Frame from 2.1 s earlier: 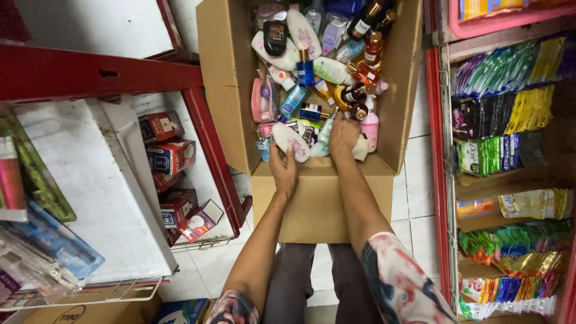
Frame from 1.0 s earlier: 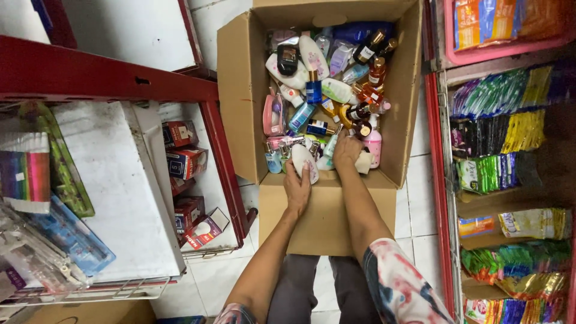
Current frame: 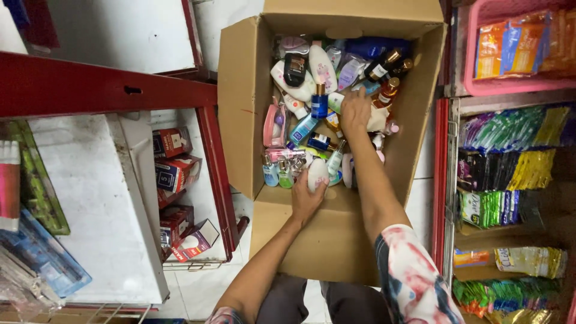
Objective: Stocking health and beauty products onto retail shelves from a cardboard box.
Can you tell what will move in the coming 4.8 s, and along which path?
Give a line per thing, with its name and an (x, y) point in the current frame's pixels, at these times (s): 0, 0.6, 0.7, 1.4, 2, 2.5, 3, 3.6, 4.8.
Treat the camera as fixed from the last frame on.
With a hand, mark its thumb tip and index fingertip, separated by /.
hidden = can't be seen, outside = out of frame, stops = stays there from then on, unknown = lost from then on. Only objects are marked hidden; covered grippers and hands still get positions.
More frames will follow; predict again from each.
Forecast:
white bottle with pink flower print: (318, 176) (292, 165) (294, 163) hidden hidden hidden hidden hidden hidden
white bottle with green label: (338, 102) (335, 131) (324, 146) (297, 172) (297, 182) outside hidden hidden hidden
white bottle with pink flower print: (322, 68) (322, 68) (322, 68) (322, 68) (331, 85) outside hidden hidden hidden
beige cloth: (377, 119) (381, 136) (370, 138) (370, 106) (410, 134) outside hidden hidden hidden
left hand: (330, 181)/(318, 177) (290, 152)/(300, 151) (286, 147)/(303, 150) (297, 162)/(302, 151) (294, 171)/(305, 158) outside/(471, 276) unknown
right hand: (348, 100)/(349, 99) (341, 133)/(337, 123) (333, 143)/(326, 137) (327, 92)/(336, 81) (331, 97)/(339, 88) (557, 321)/(526, 231) unknown

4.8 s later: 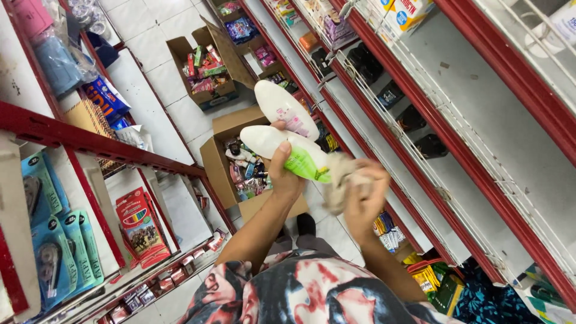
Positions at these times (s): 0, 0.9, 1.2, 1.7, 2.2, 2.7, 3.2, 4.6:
white bottle with green label: (288, 153) (277, 158) (277, 160) (284, 158) (269, 168) (273, 180) (283, 169) (412, 131)
white bottle with pink flower print: (286, 110) (268, 116) (270, 120) (276, 119) (261, 135) (265, 149) (279, 137) (340, 110)
beige cloth: (344, 180) (314, 205) (340, 179) (338, 181) (319, 180) (302, 177) hidden (304, 190)
left hand: (293, 144)/(283, 122) (283, 147)/(268, 129) (284, 151)/(268, 133) (294, 151)/(277, 135) (275, 159)/(261, 147) (281, 171)/(267, 164) (290, 160)/(280, 148) (311, 116)/(331, 106)
right hand: (355, 180)/(361, 173) (321, 175)/(330, 158) (340, 163)/(342, 133) (344, 168)/(344, 151) (314, 175)/(321, 165) (307, 176)/(314, 159) (311, 157)/(302, 148) (432, 139)/(392, 101)

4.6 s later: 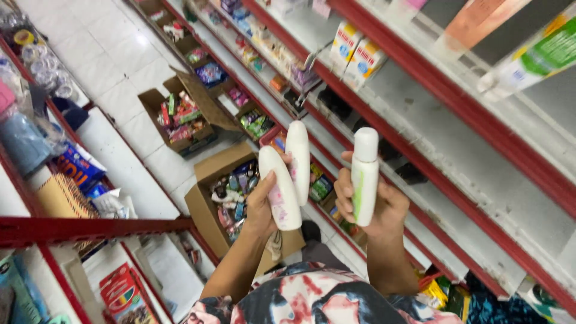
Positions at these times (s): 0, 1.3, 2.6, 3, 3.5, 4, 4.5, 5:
white bottle with pink flower print: (279, 189) (322, 168) (312, 161) (313, 168) (320, 180) (317, 172) (323, 174) (328, 173)
white bottle with green label: (364, 177) (375, 149) (364, 141) (373, 156) (320, 120) (323, 127) (370, 172) (372, 184)
white bottle with pink flower print: (298, 162) (349, 145) (337, 138) (340, 155) (345, 153) (377, 132) (376, 143) (379, 129)
left hand: (271, 172)/(291, 156) (323, 154)/(354, 137) (309, 142)/(339, 132) (309, 145)/(357, 135) (313, 160)/(334, 150) (313, 153)/(337, 129) (322, 149)/(351, 143) (330, 147)/(358, 143)
right hand: (381, 185)/(343, 150) outside unknown

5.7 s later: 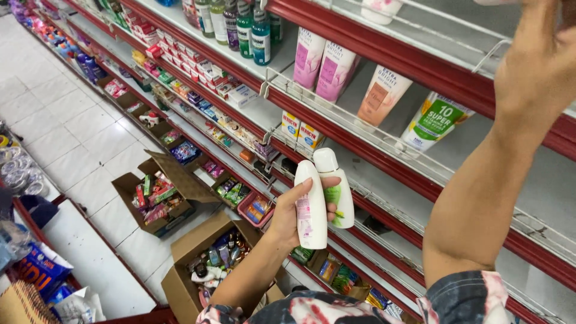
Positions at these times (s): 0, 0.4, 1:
white bottle with pink flower print: (392, 65) outside outside
right hand: outside/(521, 12) outside outside

